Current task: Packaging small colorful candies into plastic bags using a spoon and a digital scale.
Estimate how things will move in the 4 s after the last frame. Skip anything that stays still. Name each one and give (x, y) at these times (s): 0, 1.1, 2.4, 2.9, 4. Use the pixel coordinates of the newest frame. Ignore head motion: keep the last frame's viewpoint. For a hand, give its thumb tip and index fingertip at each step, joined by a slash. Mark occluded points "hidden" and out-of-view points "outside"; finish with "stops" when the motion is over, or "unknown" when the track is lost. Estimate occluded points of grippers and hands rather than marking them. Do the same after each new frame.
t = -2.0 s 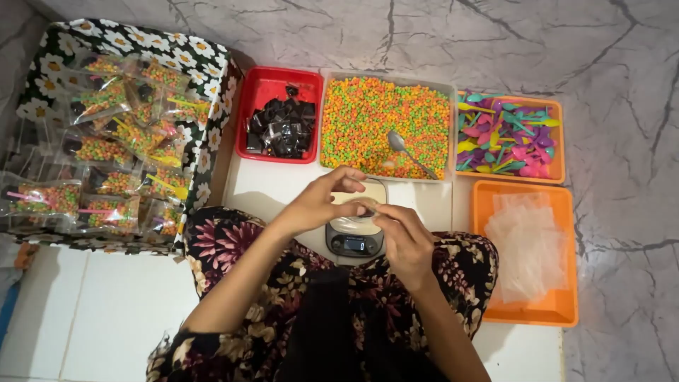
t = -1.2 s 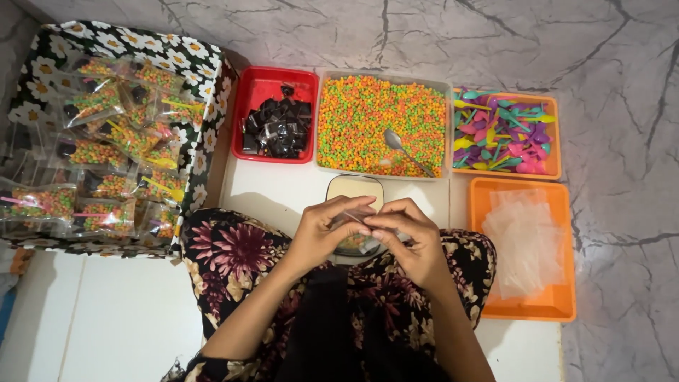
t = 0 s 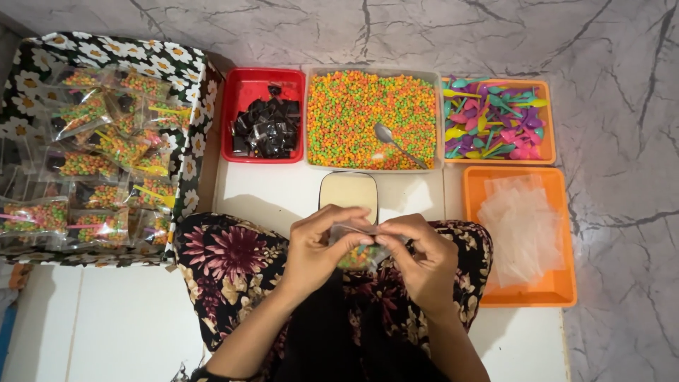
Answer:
clear plastic candy bag: (359, 250) (360, 237) (345, 246) (179, 207) (53, 134)
left hand: (373, 240)/(368, 214) (372, 234)/(368, 207) (327, 241)/(331, 233) (132, 222)/(136, 213) (216, 195)/(209, 182)
right hand: (379, 236)/(383, 223) (379, 233)/(391, 219) (363, 232)/(367, 218) (391, 219)/(390, 210) (379, 228)/(381, 222)

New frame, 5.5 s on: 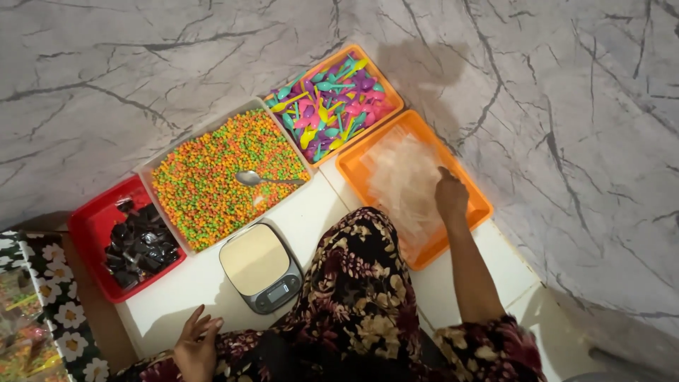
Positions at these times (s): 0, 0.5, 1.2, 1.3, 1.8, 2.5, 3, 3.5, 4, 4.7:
clear plastic candy bag: hidden (315, 233) (238, 308) (239, 310) (252, 317) (257, 288) (253, 270) (257, 262) (256, 286) (236, 311)
small teal plastic spoon: hidden hidden hidden hidden hidden hidden hidden (305, 141) (251, 276) (229, 315)
left hand: (222, 323)/(203, 311) (274, 276)/(249, 251) (261, 295)/(231, 273) (259, 295)/(234, 273) (283, 342)/(270, 275) (282, 296)/(262, 267) (275, 279)/(256, 251) (281, 268)/(262, 239) (276, 298)/(260, 263) (261, 319)/(253, 294)
right hand: (445, 181)/(444, 168) (341, 254)/(335, 240) (249, 311)/(240, 302) (244, 313)/(239, 307) (261, 328)/(273, 324) (335, 178)/(331, 170) (328, 132)/(322, 127) (306, 149)/(306, 142) (272, 256)/(262, 261) (235, 308)/(232, 318)

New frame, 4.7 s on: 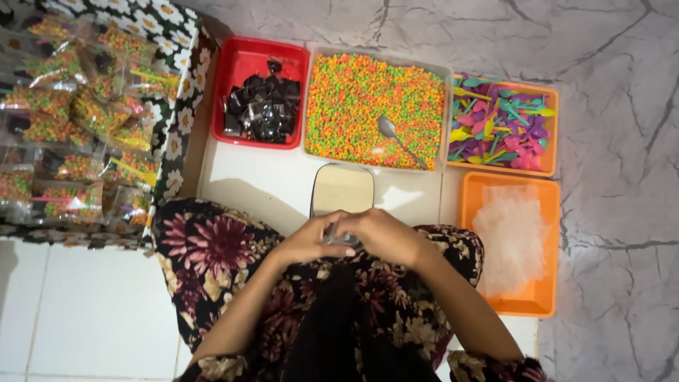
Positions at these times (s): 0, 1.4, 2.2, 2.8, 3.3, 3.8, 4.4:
clear plastic candy bag: (339, 233) (304, 185) (366, 129) (317, 137) (330, 136) (375, 122) (322, 130)
metal spoon: (399, 140) (374, 117) (406, 110) (405, 130) (377, 121) (412, 103) (396, 125)
left hand: (348, 254)/(352, 229) (326, 195)/(314, 167) (379, 148)/(367, 111) (344, 148)/(317, 116) (354, 154)/(331, 117) (387, 140)/(375, 99) (343, 134)/(321, 101)
right hand: (350, 234)/(344, 240) (383, 113)/(379, 110) (450, 92)/(450, 84) (428, 127)/(426, 122) (413, 121)/(410, 116) (450, 89)/(449, 78) (413, 126)/(412, 120)

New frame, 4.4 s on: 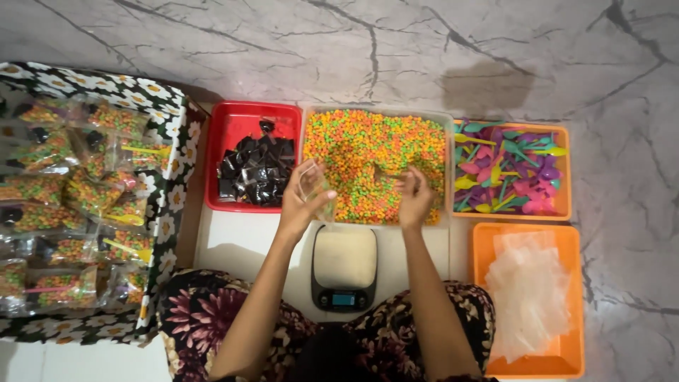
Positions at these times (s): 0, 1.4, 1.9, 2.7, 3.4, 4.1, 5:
clear plastic candy bag: (315, 191) (352, 186) (335, 179) (377, 178) (357, 197) (357, 258) (365, 257)
small teal plastic spoon: hidden (355, 203) hidden hidden hidden (363, 266) (367, 261)
metal spoon: (393, 176) (424, 182) (394, 196) (388, 169) (420, 187) (409, 182) (409, 182)
left hand: (336, 194)/(313, 160) (346, 170)/(355, 144) (359, 195)/(343, 145) (378, 178)/(373, 136) (367, 203)/(359, 172) (366, 256)/(362, 211) (301, 256)/(298, 254)
right hand: (410, 174)/(409, 167) (449, 187)/(450, 177) (407, 194)/(405, 189) (398, 161)/(399, 139) (444, 204)/(453, 189) (374, 255)/(372, 238) (397, 260)/(393, 254)

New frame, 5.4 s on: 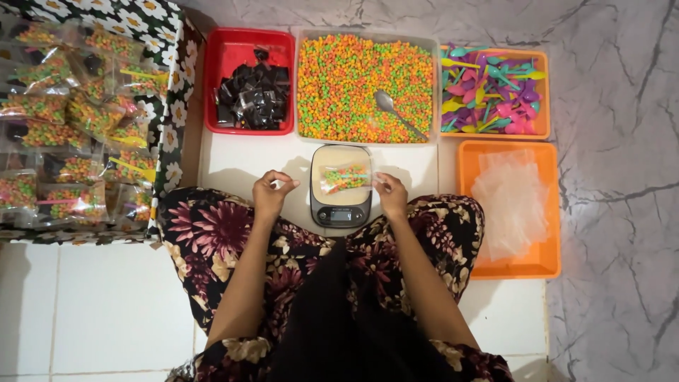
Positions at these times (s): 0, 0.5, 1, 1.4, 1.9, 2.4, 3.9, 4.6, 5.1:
clear plastic candy bag: (346, 178) (346, 178) (346, 178) (345, 177) (327, 138) (267, 92) (292, 120) (335, 144) (330, 154)
dark chocolate sachet: hidden hidden hidden hidden hidden (221, 107) (293, 112) (339, 134) (332, 151)
left hand: (299, 183)/(290, 182) (301, 187)/(297, 185) (298, 183)/(298, 182) (297, 180)/(291, 178) (267, 156)/(265, 155) (232, 115)/(231, 106) (290, 112)/(286, 106) (331, 141)/(327, 137) (327, 149)/(324, 141)
right hand: (373, 181)/(378, 173) (385, 172)/(389, 167) (388, 172)/(391, 167) (369, 189)/(374, 180) (359, 150)/(359, 146) (304, 107)/(302, 103) (318, 131)/(316, 129) (358, 147)/(354, 146) (350, 156)/(344, 156)

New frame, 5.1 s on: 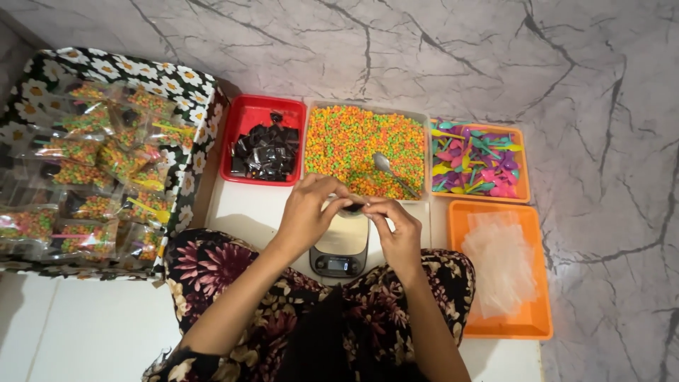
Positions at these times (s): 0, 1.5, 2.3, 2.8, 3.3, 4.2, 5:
clear plastic candy bag: (353, 208) (349, 223) (351, 244) (349, 254) (358, 264) (360, 263) (351, 244)
small teal plastic spoon: hidden hidden (351, 250) (358, 253) (365, 261) (372, 263) (362, 246)
dark chocolate sachet: (353, 206) (347, 224) (353, 241) (355, 242) (362, 251) (365, 251) (356, 234)
left hand: (349, 204)/(347, 197) (341, 217)/(350, 205) (364, 237)/(362, 224) (365, 237)/(359, 222) (365, 249)/(359, 238) (373, 250)/(367, 241) (352, 237)/(348, 205)
right hand: (369, 211)/(365, 211) (353, 231)/(345, 223) (369, 243)/(358, 245) (369, 237)/(367, 229) (377, 252)/(386, 232) (378, 248)/(389, 238) (373, 233)/(390, 217)

